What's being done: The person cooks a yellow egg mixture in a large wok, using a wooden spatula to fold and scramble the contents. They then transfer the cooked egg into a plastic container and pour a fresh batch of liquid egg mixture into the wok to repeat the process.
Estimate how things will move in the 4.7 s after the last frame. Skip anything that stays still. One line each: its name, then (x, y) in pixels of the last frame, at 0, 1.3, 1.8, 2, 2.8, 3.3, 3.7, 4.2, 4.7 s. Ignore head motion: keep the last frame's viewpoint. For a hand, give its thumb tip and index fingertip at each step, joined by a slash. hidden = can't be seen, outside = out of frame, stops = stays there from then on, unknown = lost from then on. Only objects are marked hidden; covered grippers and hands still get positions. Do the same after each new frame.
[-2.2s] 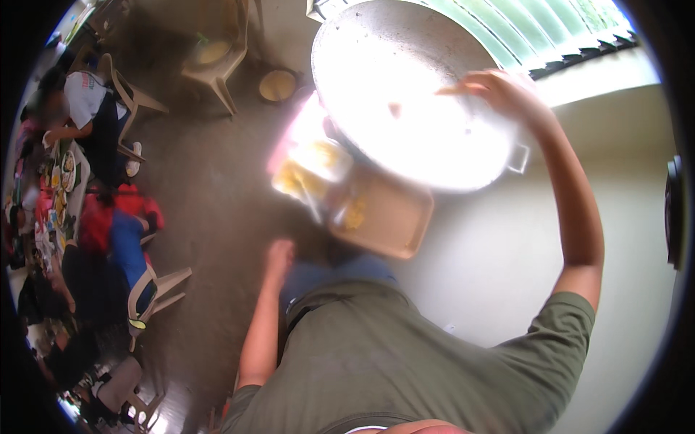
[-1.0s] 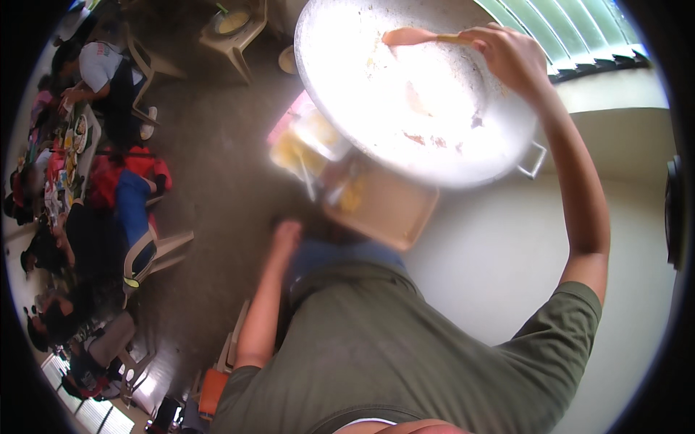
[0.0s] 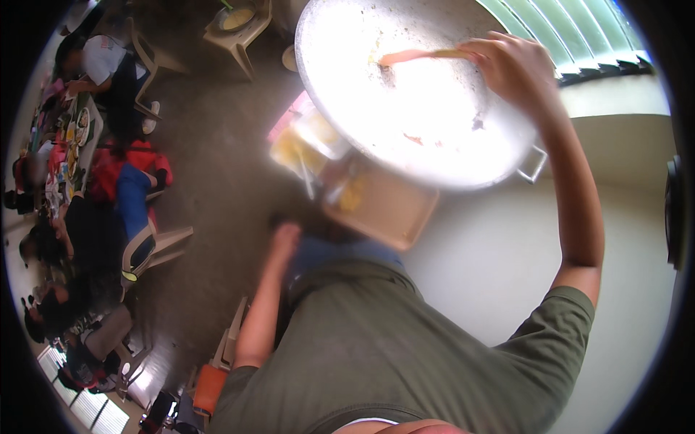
pink spatula with wooden handle: (432, 54) (429, 40) (417, 75) (486, 126) (454, 61) (434, 30) (438, 31) (515, 60) (462, 237)
left hand: (296, 226)/(298, 230) (299, 225)/(300, 228) (301, 217)/(302, 220) (301, 216)/(302, 219) (300, 214)/(301, 217) (303, 210)/(303, 213) (302, 211)/(304, 215) (303, 214)/(304, 218) (322, 197)/(313, 201)
right hand: (486, 54)/(468, 52) (479, 45)/(464, 40) (464, 66)/(447, 61) (530, 101)/(516, 99) (496, 55)/(485, 51) (476, 21)/(460, 19) (473, 26)/(456, 20) (552, 61)/(539, 48) (482, 269)/(477, 260)

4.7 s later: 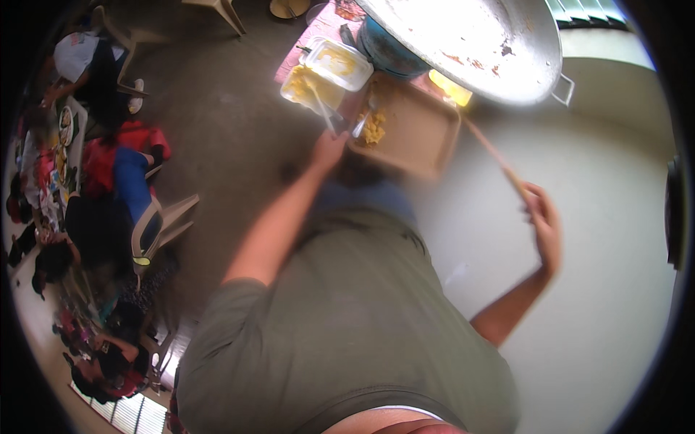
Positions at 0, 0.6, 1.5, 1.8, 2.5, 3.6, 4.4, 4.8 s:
pink spatula with wooden handle: (504, 165) (424, 141) (405, 133) (427, 148) (440, 161) (433, 149) stops
metal spoon: (362, 123) (375, 120) (381, 132) (388, 134) (435, 192) outside outside outside
left hand: (345, 134)/(335, 139) (372, 135)/(363, 137) (378, 138)/(370, 144) (376, 147)/(370, 157) (421, 196)/(422, 188) (335, 150)/(335, 150) (349, 160)/(349, 160) (353, 159)/(352, 159)
right hand: (530, 196)/(522, 188) (437, 168)/(442, 161) (436, 152)/(438, 149) (450, 168)/(453, 168) (458, 197)/(455, 189) outside outside outside

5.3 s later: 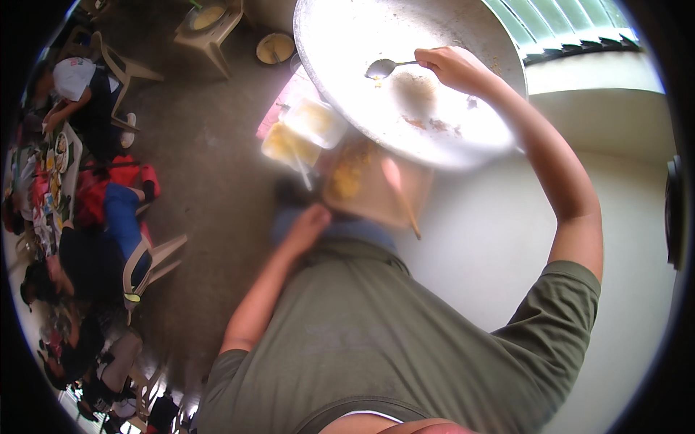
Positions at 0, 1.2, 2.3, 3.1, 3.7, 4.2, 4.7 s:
metal spoon: (401, 64) (408, 68) (413, 75) (453, 131) (407, 193) (472, 221) (484, 103)
right hand: (429, 60)/(427, 62) (436, 69)/(433, 70) (442, 80)/(437, 81) (486, 138)/(491, 139) (408, 207)/(408, 210) (475, 231)/(475, 233) (512, 110)/(502, 105)

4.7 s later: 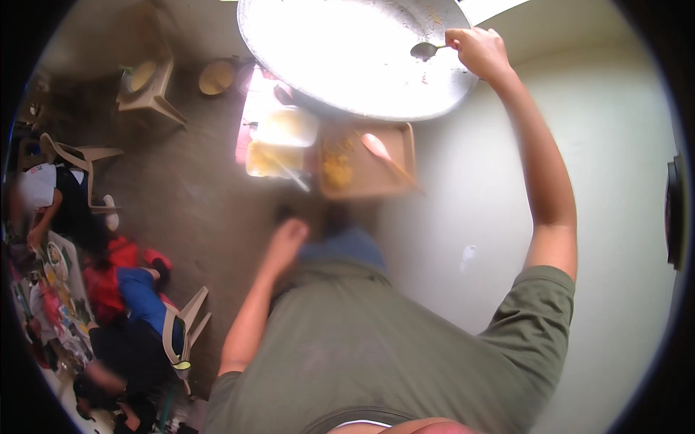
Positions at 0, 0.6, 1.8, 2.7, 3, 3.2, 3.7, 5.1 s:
metal spoon: (439, 48) (423, 62) (409, 87) (398, 72) (384, 23) (359, 26) (372, 44) (358, 30)
left hand: (306, 229)/(306, 230) (292, 228)/(293, 229) (297, 233)/(298, 234) (295, 232)/(296, 234) (300, 230)/(301, 231) (313, 224)/(314, 226) (367, 217)/(367, 217) (380, 211)/(380, 212)
right hand: (466, 45)/(456, 43) (444, 63)/(436, 62) (442, 84)/(431, 80) (425, 68)/(420, 67) (407, 24)/(404, 24) (383, 23)/(378, 24) (388, 31)/(389, 33) (380, 21)/(376, 22)

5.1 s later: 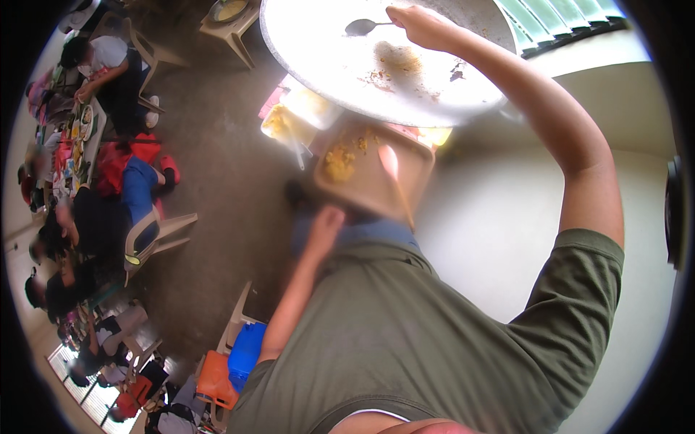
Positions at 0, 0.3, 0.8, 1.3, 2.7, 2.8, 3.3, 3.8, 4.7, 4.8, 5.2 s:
metal spoon: (380, 24) (406, 48) (400, 62) (353, 75) (329, 158) (272, 93) (358, 44) (390, 37) (402, 72) (394, 77) (326, 67)
left hand: (341, 214)/(343, 216) (342, 214)/(344, 215) (330, 205)/(331, 206) (314, 199)/(316, 200) (279, 200)/(281, 201) (284, 198)/(286, 199) (297, 199)/(299, 201) (321, 202)/(322, 203) (321, 200)/(323, 201) (320, 200)/(322, 201) (308, 199)/(308, 200)
right hand: (406, 21)/(402, 22) (427, 34)/(431, 37) (431, 58)/(435, 62) (411, 78)/(419, 83) (398, 198)/(400, 199) (415, 158)/(417, 158) (393, 43)/(396, 45) (414, 39)/(403, 38) (440, 79)/(438, 82) (434, 82)/(434, 86) (414, 82)/(424, 88)

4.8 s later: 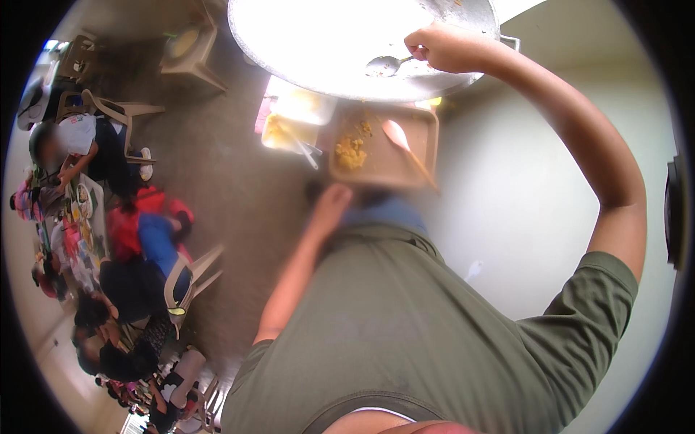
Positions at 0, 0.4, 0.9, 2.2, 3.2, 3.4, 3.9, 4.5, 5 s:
pink spatula with wooden handle: (410, 154) (410, 154) (410, 154) (410, 154) (410, 154) (406, 151) (452, 187) (407, 45) (398, 40)
metal spoon: (404, 60) (370, 71) (383, 133) (357, 66) (392, 163) (382, 165) stops
left hand: (347, 193)/(349, 194) (335, 196)/(336, 197) (308, 214)/(308, 215) (326, 198)/(327, 199) (311, 207)/(311, 208) (305, 209)/(305, 209) (314, 201)/(314, 202) stops
right hand: (427, 50)/(427, 54) (419, 59)/(429, 61) (402, 155)/(403, 152) (422, 69)/(437, 70) (403, 163)/(404, 160) (413, 162)/(418, 157) (478, 202)/(479, 199) (467, 36)/(460, 35) (458, 31)/(451, 30)

